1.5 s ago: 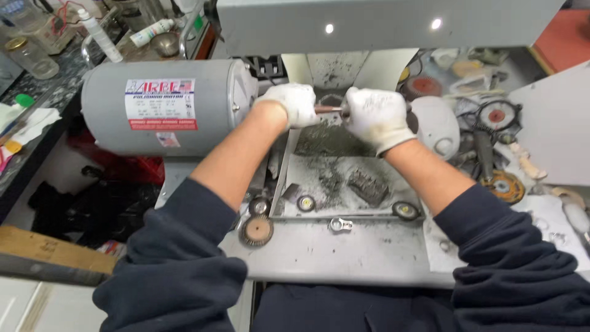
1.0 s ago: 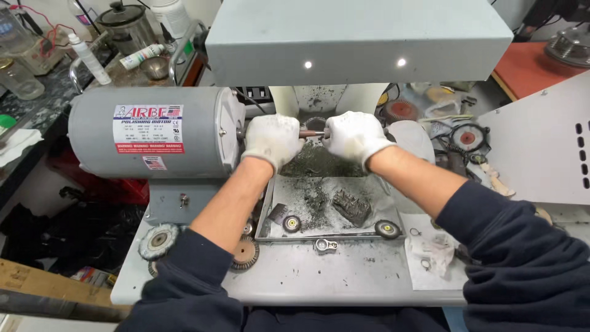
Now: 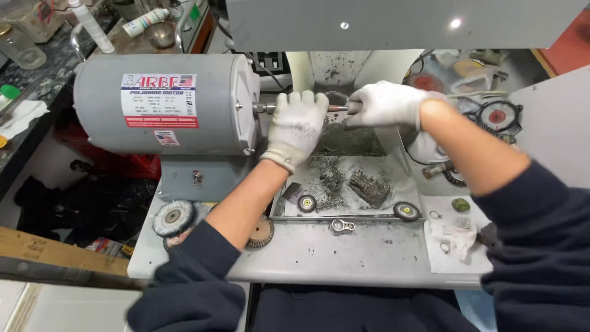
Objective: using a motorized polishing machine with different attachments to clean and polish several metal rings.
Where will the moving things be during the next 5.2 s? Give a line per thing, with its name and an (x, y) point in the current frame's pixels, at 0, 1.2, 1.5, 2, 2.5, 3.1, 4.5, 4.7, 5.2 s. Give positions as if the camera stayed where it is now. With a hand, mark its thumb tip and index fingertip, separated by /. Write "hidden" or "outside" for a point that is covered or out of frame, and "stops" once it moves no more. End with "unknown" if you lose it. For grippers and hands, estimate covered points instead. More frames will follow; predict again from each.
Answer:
gray cylindrical sanding mandrel: (356, 108) (379, 109) (385, 108) (394, 109) (396, 111) (450, 115) (446, 162) stops
left hand: (319, 110)/(317, 104) (364, 115)/(350, 104) (367, 114)/(361, 101) (377, 119)/(355, 107) (375, 117)/(357, 110) (416, 128)/(402, 116) (264, 203)/(260, 196) (278, 203)/(276, 196) (306, 212)/(320, 197)
right hand: (342, 121)/(360, 115) (381, 109)/(380, 101) (402, 105)/(405, 114) (422, 112)/(417, 89) (425, 92)/(412, 108) (472, 118)/(472, 103) (443, 207)/(448, 192) (436, 208)/(440, 190) (409, 218)/(408, 200)

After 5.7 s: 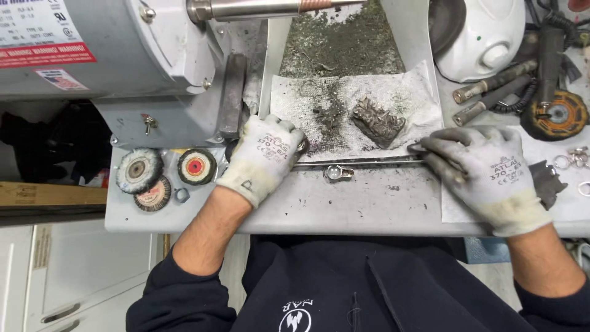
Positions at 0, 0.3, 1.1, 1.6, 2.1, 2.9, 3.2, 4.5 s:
small brush wheel with yellow hub: (301, 145) (307, 117) (369, 8) (370, 4) outside (368, 1) outside (364, 13)
left hand: (287, 149)/(292, 145) (301, 113)/(310, 104) (358, 16)/(359, 10) (343, 21)/(359, 13) (319, 33)/(325, 21) outside outside outside/(288, 17)
right hand: (428, 161)/(425, 139) (398, 147)/(402, 100) (370, 26)/outside (377, 12)/outside outside outside outside/(384, 18) outside/(355, 8)

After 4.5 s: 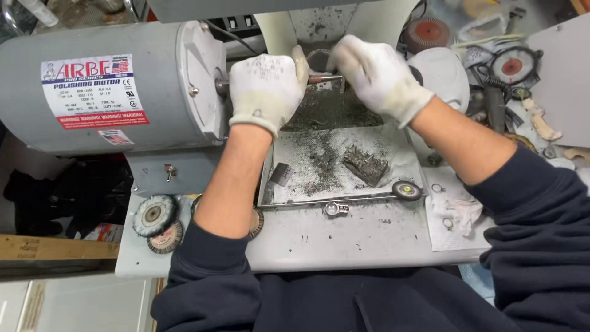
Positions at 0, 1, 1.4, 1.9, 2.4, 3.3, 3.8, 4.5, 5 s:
metal ring with prong setting: (448, 222) (448, 222) (448, 222) hidden hidden (494, 205) (565, 209) (416, 208) (402, 205)
left hand: (300, 47)/(287, 84) (208, 180)/(194, 181) (185, 178)/(174, 163) (170, 180)/(154, 166) (159, 184)/(148, 170) (388, 207)/(389, 195) (506, 227)/(518, 202) (417, 215)/(411, 192) (400, 214)/(390, 194)
right hand: (330, 52)/(336, 78) (480, 201)/(484, 189) (460, 236)/(452, 214) (453, 227)/(446, 214) (455, 228)/(446, 213) (505, 205)/(506, 202) (574, 217)/(570, 207) (430, 209)/(423, 208) (412, 206)/(407, 208)

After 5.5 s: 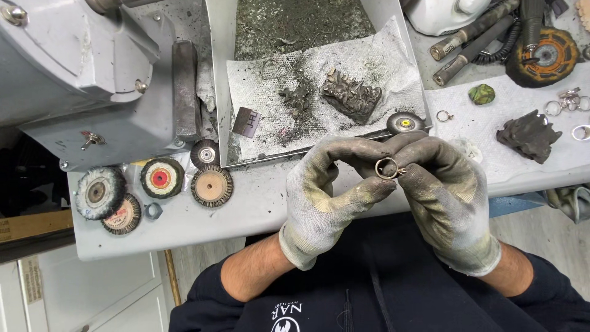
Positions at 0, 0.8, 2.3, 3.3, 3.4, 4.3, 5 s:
metal ring with prong setting: (387, 168) (378, 163) (378, 162) outside outside outside outside
left hand: (387, 184)/(373, 154) (374, 168)/(367, 150) (371, 169)/(371, 147) (297, 2)/outside (296, 3)/outside outside outside
right hand: (402, 169)/(396, 170) (389, 173)/(393, 162) (378, 172)/(389, 163) (300, 8)/outside (299, 10)/outside (314, 3)/outside outside

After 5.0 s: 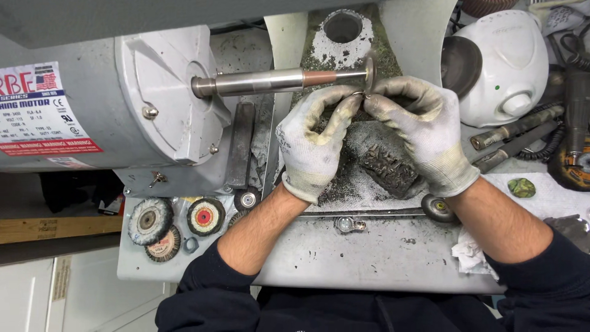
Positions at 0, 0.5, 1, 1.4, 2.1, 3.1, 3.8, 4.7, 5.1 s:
metal ring with prong setting: (362, 94) (358, 90) (358, 91) (361, 100) (366, 96) (371, 107) (365, 105) (364, 95) (363, 93)
left hand: (346, 97)/(353, 85) (351, 93)/(353, 86) (354, 102)/(351, 97) (360, 113)/(351, 121) (368, 109)/(360, 113) (371, 124)/(365, 115) (368, 121)/(355, 99) (366, 107)/(357, 87) (367, 106)/(358, 88)
right hand: (366, 98)/(372, 92) (367, 97)/(373, 93) (370, 94)/(372, 92) (368, 100)/(371, 97) (375, 93)/(377, 95) (376, 102)/(378, 102) (374, 104)/(364, 103) (379, 96)/(374, 97) (379, 94)/(374, 95)

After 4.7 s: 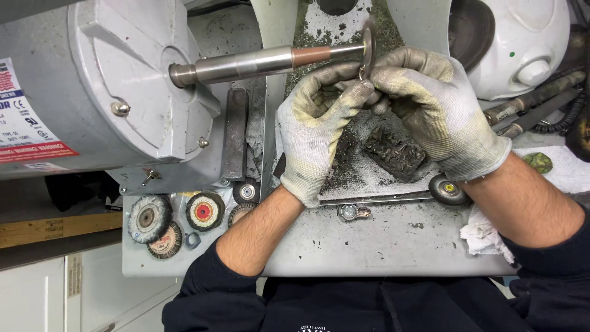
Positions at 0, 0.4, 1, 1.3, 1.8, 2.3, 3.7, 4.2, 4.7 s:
metal ring with prong setting: (362, 74) (361, 72) (367, 88) (369, 91) (367, 88) (367, 78) (370, 67) (371, 70) (370, 74)
left hand: (365, 88)/(354, 66) (366, 87)/(355, 66) (367, 102)/(355, 77) (367, 105)/(361, 78) (365, 104)/(359, 76) (362, 94)/(361, 72) (363, 75)/(362, 62) (363, 83)/(361, 66) (364, 87)/(360, 70)
right hand: (379, 75)/(374, 76) (380, 72)/(373, 74) (377, 97)/(374, 79) (378, 98)/(374, 89) (376, 92)/(372, 92) (378, 81)/(371, 86) (378, 74)/(370, 86) (380, 70)/(367, 83) (381, 75)/(374, 83)

